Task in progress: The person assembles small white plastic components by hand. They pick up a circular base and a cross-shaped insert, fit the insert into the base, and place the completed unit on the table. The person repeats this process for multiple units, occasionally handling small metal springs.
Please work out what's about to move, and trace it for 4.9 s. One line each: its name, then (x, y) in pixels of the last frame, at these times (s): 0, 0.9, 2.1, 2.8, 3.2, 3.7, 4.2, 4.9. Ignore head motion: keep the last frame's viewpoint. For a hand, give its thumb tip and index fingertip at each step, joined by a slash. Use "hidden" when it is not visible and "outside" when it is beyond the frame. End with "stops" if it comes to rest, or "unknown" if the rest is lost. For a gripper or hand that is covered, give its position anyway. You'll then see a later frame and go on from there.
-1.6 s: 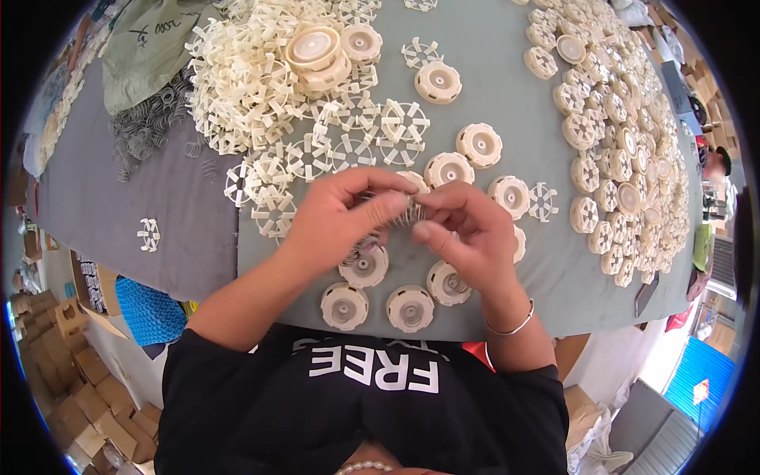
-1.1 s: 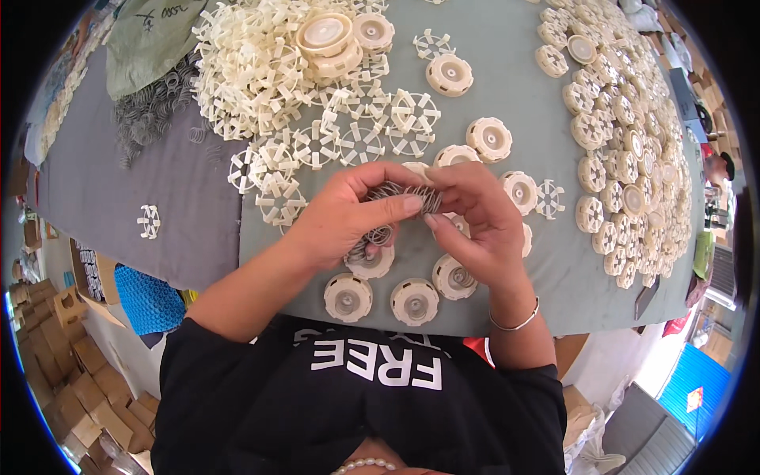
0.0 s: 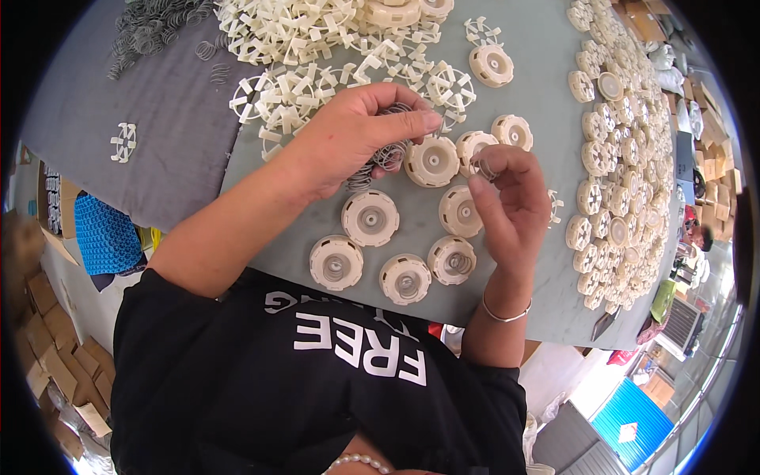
bunch of metal springs: (382, 154) (393, 165) (405, 205) (419, 196) (410, 201) (389, 217) (382, 190) (389, 205)
small metal coil spring: (484, 167) (452, 156) (463, 198) (468, 197) (468, 205) (466, 212) (517, 167) (465, 174)
left hand: (435, 116)/(431, 120) (441, 148)/(448, 142) (450, 184)/(455, 186) (452, 201)/(452, 194) (440, 212)/(457, 190) (441, 205)/(444, 211) (435, 156)/(437, 183) (438, 168)/(449, 178)
right hand: (470, 181)/(491, 165) (442, 181)/(459, 147) (450, 223)/(475, 190) (455, 226)/(483, 194) (464, 222)/(488, 194) (455, 237)/(485, 206) (503, 180)/(516, 162) (470, 185)/(488, 159)

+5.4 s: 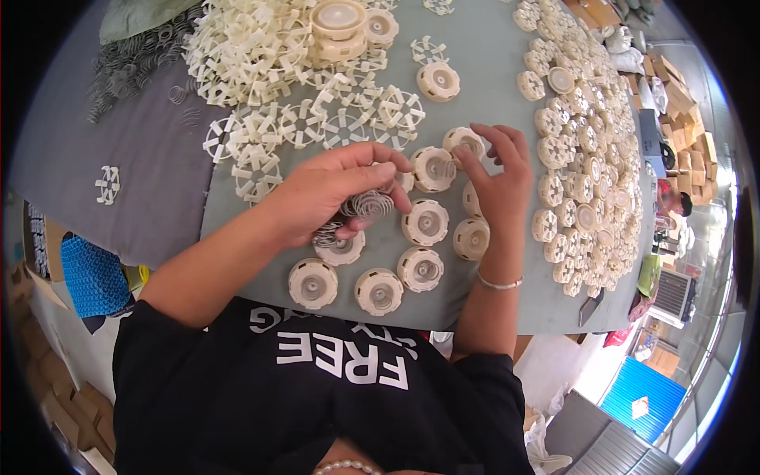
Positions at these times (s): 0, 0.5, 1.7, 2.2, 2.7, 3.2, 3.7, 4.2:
bunch of metal springs: (359, 210) (353, 226) (363, 214) (351, 210) (343, 178) (271, 206) (210, 234) (165, 259)
round white plastic base: (380, 27) (380, 27) (380, 27) (380, 27) (380, 27) (378, 26) (470, 98) hidden
round white plastic base: (338, 19) (338, 19) (338, 19) (338, 19) (338, 19) (338, 19) (355, 9) (199, 221)
round white plastic base: (342, 44) (342, 44) (342, 44) (342, 44) (342, 44) (342, 44) (342, 44) (390, 29)
small metal coil spring: hidden hidden (426, 202) (477, 241) stops
left hand: (389, 164)/(406, 171) (392, 179)/(401, 188) (394, 188)/(404, 201) (376, 199)/(388, 188) (364, 140)/(385, 151) (352, 73)/(334, 50) (346, 35)/(329, 18) (186, 226)/(188, 230)
right hand: (451, 156)/(468, 135) (401, 211)/(403, 190) (425, 214)/(434, 185) (469, 253)/(477, 241) (470, 165)/(475, 141) (378, 48)/(379, 17) (469, 99)/(478, 72) (375, 49)/(391, 17)

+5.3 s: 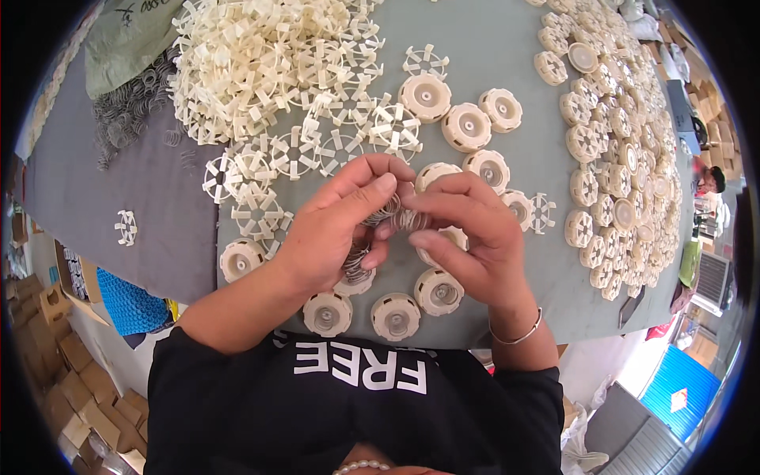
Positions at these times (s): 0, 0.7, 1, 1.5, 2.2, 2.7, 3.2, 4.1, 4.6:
bunch of metal springs: (368, 235) (367, 213) (371, 242) (376, 236) (380, 205) (349, 223) (368, 192) (294, 165) (267, 156)
small metal coil spring: (410, 218) (508, 109) (499, 108) stops
left hand: (388, 178)/(407, 178) (388, 167)/(407, 164) (403, 182)/(420, 175) (410, 179)/(408, 222) (407, 185)/(413, 162) (379, 143)/(389, 170) (401, 178)/(408, 174) (275, 94)/(325, 102) (224, 95)/(283, 66)
right hand: (417, 238)/(413, 203) (512, 116)/(514, 102) (428, 212)/(426, 180) (427, 236)/(431, 227) (447, 164)/(443, 142) (420, 212)/(421, 174) (430, 199)/(438, 163) (463, 104)/(468, 89) (462, 188)/(460, 163)

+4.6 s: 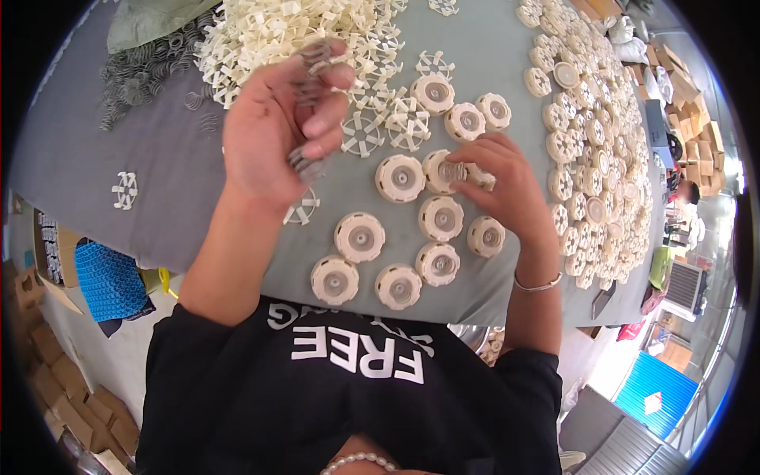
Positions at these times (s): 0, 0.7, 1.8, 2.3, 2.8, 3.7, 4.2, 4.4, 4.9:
round white plastic base: (250, 220) (250, 220) (250, 220) (250, 220) (250, 220) (271, 259) (270, 258) (305, 235) hidden
white spoked plastic insert: hidden (292, 192) (499, 292) (503, 285) (507, 275) (312, 271) (271, 255) (304, 232) hidden
white spoked plastic insert: hidden hidden hidden hidden hidden (243, 188) (243, 188) (241, 191) (332, 272)
small metal coil spring: hidden hidden hidden (180, 148) (247, 217) (277, 253) hidden hidden hidden
left hand: (282, 58)/(337, 45) (156, 120)/(128, 111) (196, 194)/(183, 177) (193, 154)/(184, 137) (247, 228)/(250, 211) (280, 280)/(268, 224) (269, 260)/(263, 215) (254, 228)/(234, 189) (324, 285)/(330, 242)
right hand: (459, 173)/(460, 152) (321, 200)/(329, 163) (492, 303)/(508, 266) (494, 295)/(508, 264) (494, 282)/(513, 255) (337, 286)/(326, 244) (287, 269)/(270, 235) (332, 249)/(333, 201) (401, 321)/(430, 280)

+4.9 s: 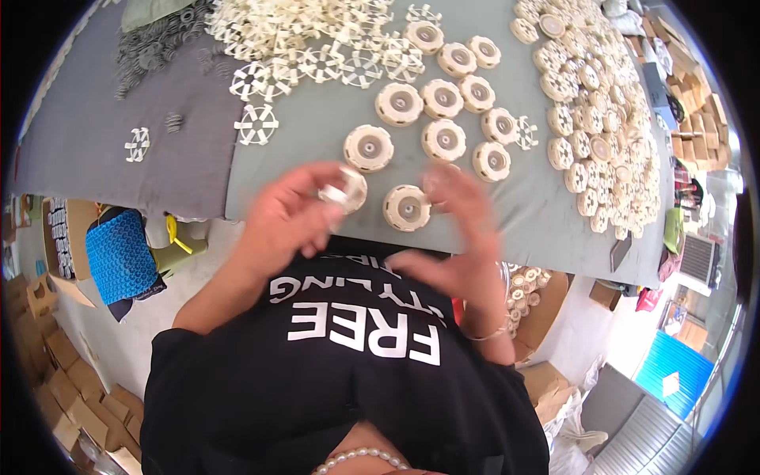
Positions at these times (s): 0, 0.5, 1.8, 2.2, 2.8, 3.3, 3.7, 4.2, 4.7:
round white plastic base: (406, 208) (406, 208) (407, 207) (406, 207) (569, 154) stops
round white plastic base: (449, 184) (449, 184) (449, 184) (449, 184) (470, 163) (458, 184) (460, 185) (460, 186) (453, 205)
white spoked plastic insert: (340, 190) (417, 247) (418, 215) (406, 207) (569, 153) stops
white spoked plastic insert: (525, 132) (525, 132) (525, 132) (525, 132) (525, 132) (525, 132) (525, 132) (525, 132) (545, 183)
small metal coil spring: hidden hidden hidden hidden hidden (536, 173) (533, 197) (504, 159) (500, 159)
left hand: (331, 201)/(337, 166) (398, 261)/(415, 224) (401, 221)/(410, 179) (398, 214)/(405, 172) (451, 218)/(461, 165) (450, 209)/(462, 168) (450, 210)/(463, 171) (451, 211)/(465, 173) (438, 228)/(463, 188)
right hand: (414, 241)/(439, 183) (402, 266)/(427, 216) (427, 242)/(435, 195) (410, 240)/(417, 195) (547, 156)/(559, 141) (519, 164)/(529, 154) (520, 201)/(532, 184) (500, 169)/(510, 151) (540, 198)/(543, 192)

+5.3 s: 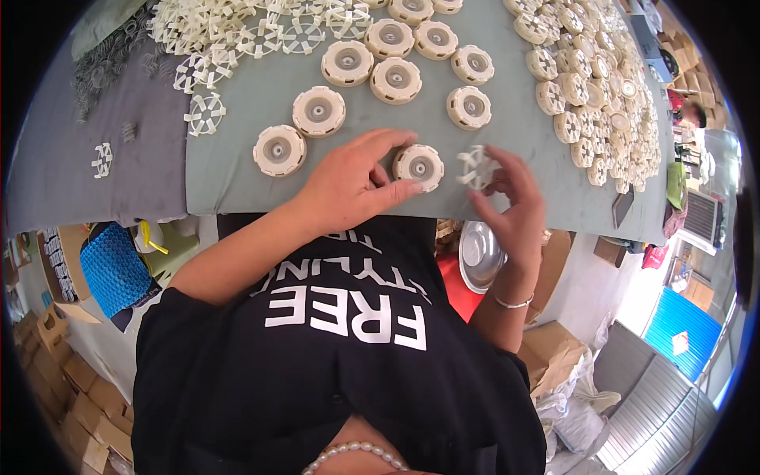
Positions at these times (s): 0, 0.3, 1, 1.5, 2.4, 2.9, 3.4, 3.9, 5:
round white plastic base: (279, 151) (279, 151) (279, 151) (279, 152) (312, 179) (468, 117) hidden hidden hidden
round white plastic base: (418, 167) (418, 168) (469, 62) hidden hidden hidden hidden hidden hidden
round white plastic base: (318, 110) (318, 110) (318, 110) (318, 110) (318, 110) (318, 110) (306, 135) (320, 149) (317, 172)
white spoked plastic insert: (477, 167) (421, 167) (469, 62) hidden hidden hidden hidden hidden hidden
white spoked plastic insert: hidden hidden (342, 16) outside (319, 179) (469, 116) hidden hidden hidden
few white spoked plastic inserts: hidden hidden hidden hidden hidden hidden (337, 10) (374, 24) (376, 114)
left hand: (409, 190)/(412, 140) (409, 180)/(410, 142) (408, 176)/(408, 162) (291, 171)/(282, 147) (309, 196)/(299, 143) (319, 160)/(301, 99) (330, 155)/(313, 102) (335, 171)/(328, 121) (328, 197)/(332, 145)
right hand: (469, 194)/(484, 151) (424, 196)/(429, 149) (456, 71)/(464, 39) (341, 22)/outside (344, 201)/(305, 161) (464, 141)/(473, 108) (358, 12)/outside (398, 33)/(399, 18) (427, 180)/(451, 181)

